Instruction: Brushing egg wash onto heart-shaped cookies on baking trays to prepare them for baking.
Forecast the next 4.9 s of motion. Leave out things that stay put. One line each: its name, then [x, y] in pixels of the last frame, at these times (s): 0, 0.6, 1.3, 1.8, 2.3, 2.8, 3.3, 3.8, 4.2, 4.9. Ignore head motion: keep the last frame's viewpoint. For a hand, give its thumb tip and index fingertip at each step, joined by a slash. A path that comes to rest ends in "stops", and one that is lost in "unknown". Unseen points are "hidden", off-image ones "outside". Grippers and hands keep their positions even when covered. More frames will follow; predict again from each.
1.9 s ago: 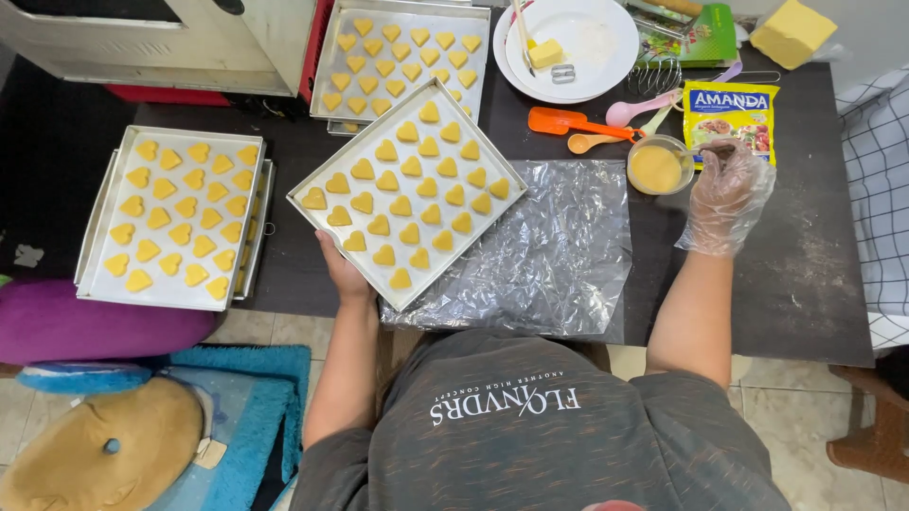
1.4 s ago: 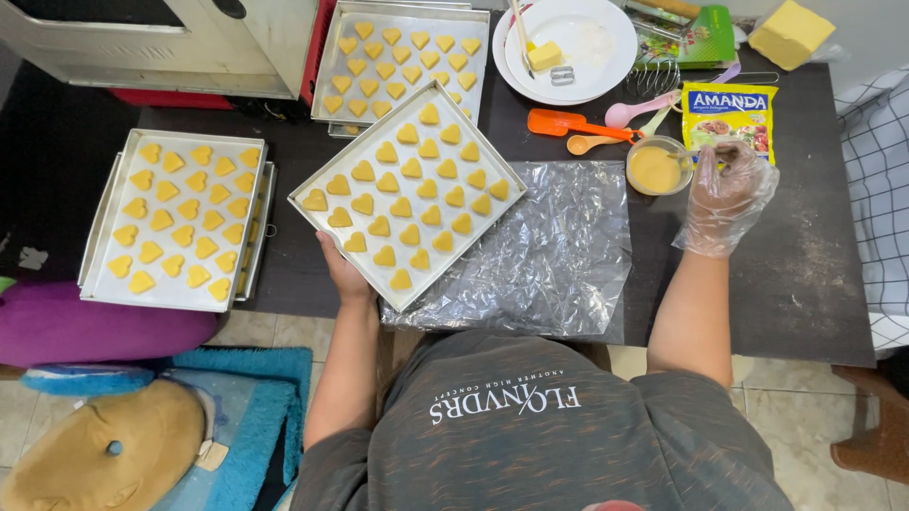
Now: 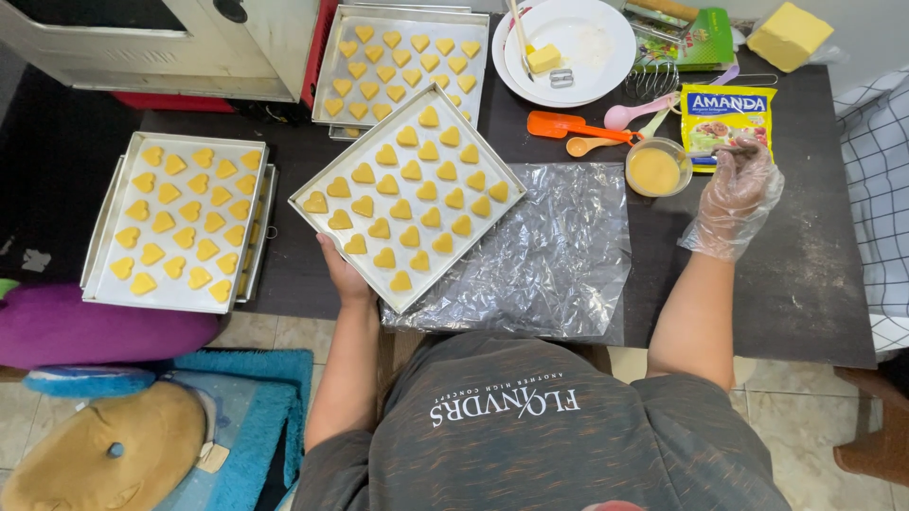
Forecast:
metal baking tray of heart-shaped cookies: [408, 196] [408, 196] [410, 196] [392, 205] stops
small pastry brush: [717, 153] [715, 153] [632, 102] [408, 162] [401, 164] [404, 157] [410, 166] [409, 155] [412, 167] [416, 166]
left hand: [320, 234]/[347, 196] [320, 234]/[347, 198] [323, 233]/[351, 198] [311, 220]/[353, 211] stops
right hand: [734, 152]/[735, 147] [732, 150]/[730, 148] [644, 103]/[666, 96] [411, 159]/[417, 150] [406, 159]/[407, 146] [412, 149]/[412, 138] [409, 160]/[411, 151] [420, 143]/[424, 135] [415, 156]/[416, 145] [418, 154]/[422, 146]

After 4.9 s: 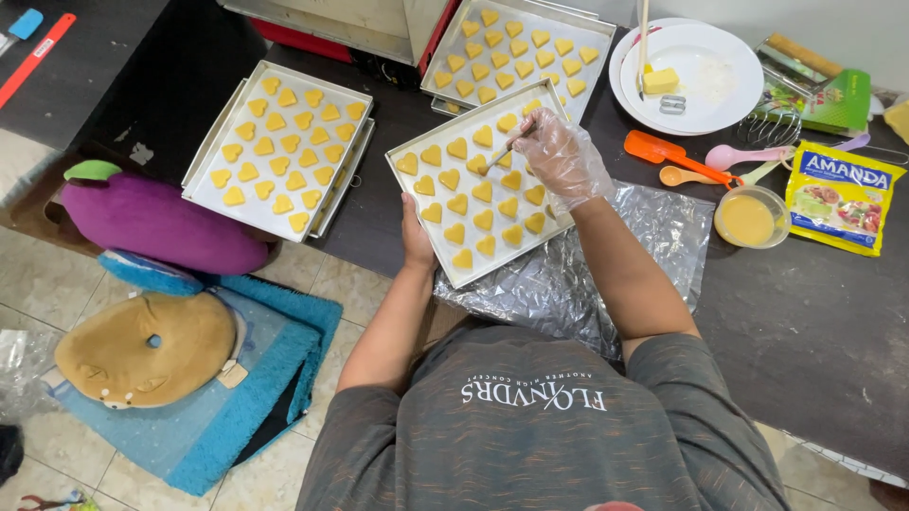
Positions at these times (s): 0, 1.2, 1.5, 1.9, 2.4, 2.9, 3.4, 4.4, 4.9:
small pastry brush: [507, 152] [575, 102] [803, 110] [869, 196] [809, 204] [804, 209] [813, 208] [818, 206] [840, 206]
right hand: [512, 141]/[519, 134] [588, 99]/[595, 88] [819, 110]/[843, 105] [886, 204]/[904, 194] [829, 199]/[828, 201] [821, 199]/[818, 208] [831, 195]/[824, 202] [841, 191]/[831, 201] [842, 206]/[857, 206]

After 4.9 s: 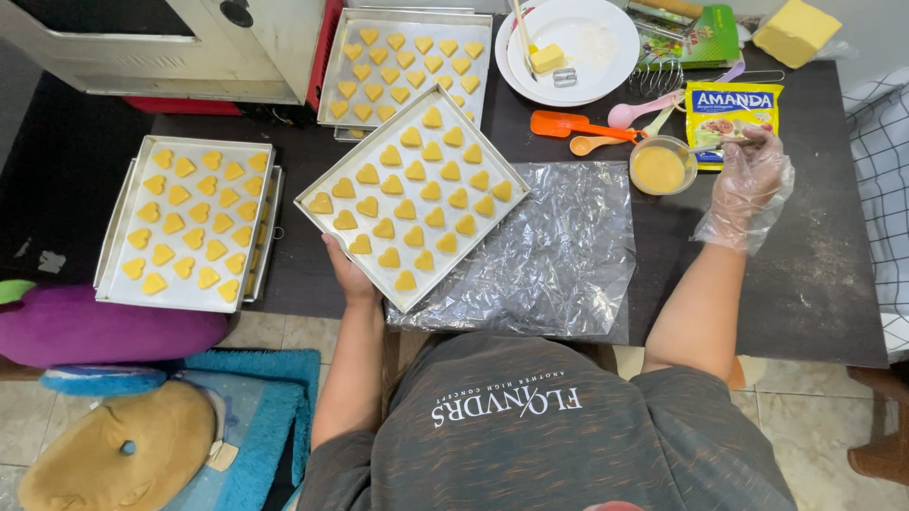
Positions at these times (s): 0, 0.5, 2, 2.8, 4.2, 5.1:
metal baking tray of heart-shaped cookies: [413, 196] [412, 196] [397, 208] stops
small pastry brush: [731, 139] [732, 138] [428, 154] [437, 153] [442, 143] [444, 146]
left hand: [325, 234]/[355, 197] [324, 234]/[353, 199] [319, 225]/[356, 217] stops
right hand: [733, 138]/[746, 135] [748, 130]/[751, 135] [436, 152]/[440, 142] [446, 149]/[452, 139] [450, 140]/[457, 132] [453, 141]/[461, 134]

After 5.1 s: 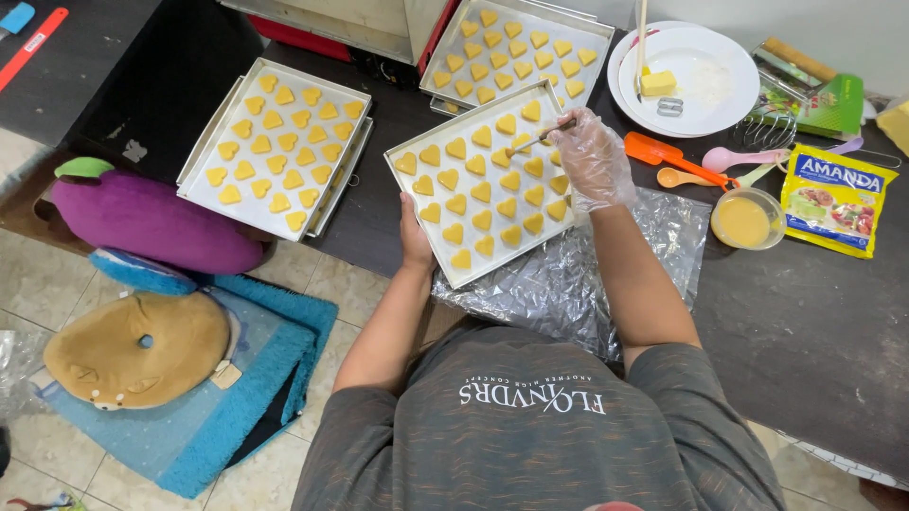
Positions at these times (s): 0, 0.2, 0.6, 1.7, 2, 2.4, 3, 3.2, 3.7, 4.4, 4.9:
small pastry brush: [540, 138] [583, 111] [832, 114] [805, 207] [808, 208] [801, 205] [802, 207] [798, 208] [816, 203] [835, 209] [845, 209]
right hand: [551, 135]/[560, 130] [595, 105]/[607, 96] [853, 120]/[893, 112] [832, 191]/[829, 199] [829, 195]/[819, 204] [818, 196]/[813, 205] [827, 191]/[820, 201] [820, 191]/[817, 206] [840, 190]/[829, 201] [857, 207]/[854, 215] [865, 206]/[860, 212]

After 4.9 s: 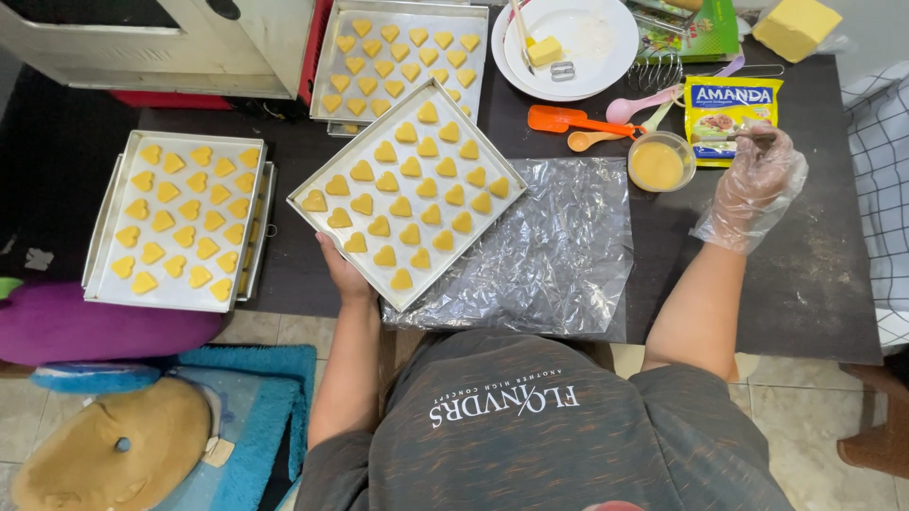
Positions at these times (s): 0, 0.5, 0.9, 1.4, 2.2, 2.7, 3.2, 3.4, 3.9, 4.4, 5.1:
small pastry brush: [739, 135] [678, 78] [505, 78] [451, 129] [453, 131] [454, 132] [461, 130] [462, 131] [513, 82] [783, 41] [714, 132]
right hand: [754, 129]/[753, 134] [697, 82]/[716, 76] [523, 72]/[536, 61] [461, 125]/[467, 118] [464, 129]/[470, 126] [466, 130]/[470, 126] [475, 128]/[479, 121] [475, 127]/[479, 120] [532, 82]/[535, 66] [823, 58]/[812, 52] [742, 123]/[737, 114]

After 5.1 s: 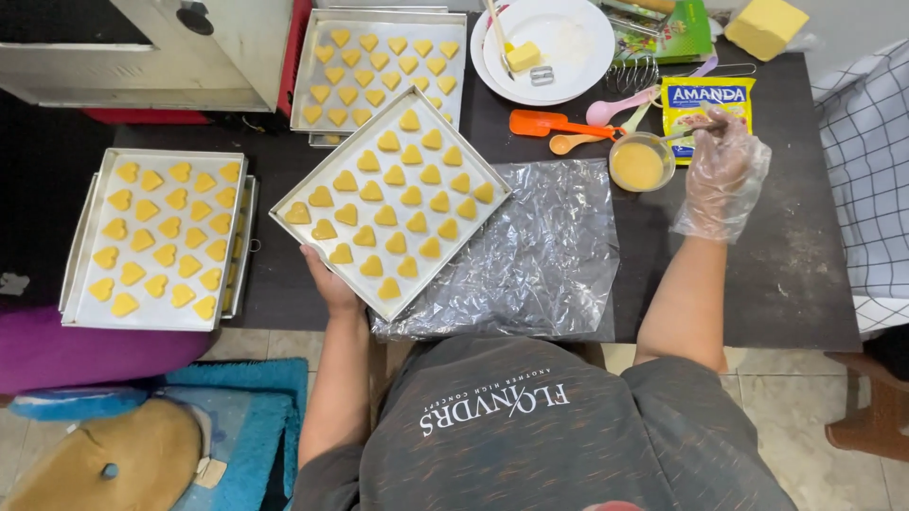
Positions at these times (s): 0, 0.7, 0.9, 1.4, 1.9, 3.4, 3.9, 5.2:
small pastry brush: [687, 132] [675, 140] [676, 143] [683, 134] [677, 141] [696, 133] [693, 138] [478, 93]
right hand: [713, 122]/[708, 114] [690, 133]/[688, 130] [693, 134]/[693, 133] [706, 122]/[704, 130] [697, 116]/[694, 131] [721, 126]/[727, 126] [724, 134]/[724, 127] [493, 87]/[501, 79]

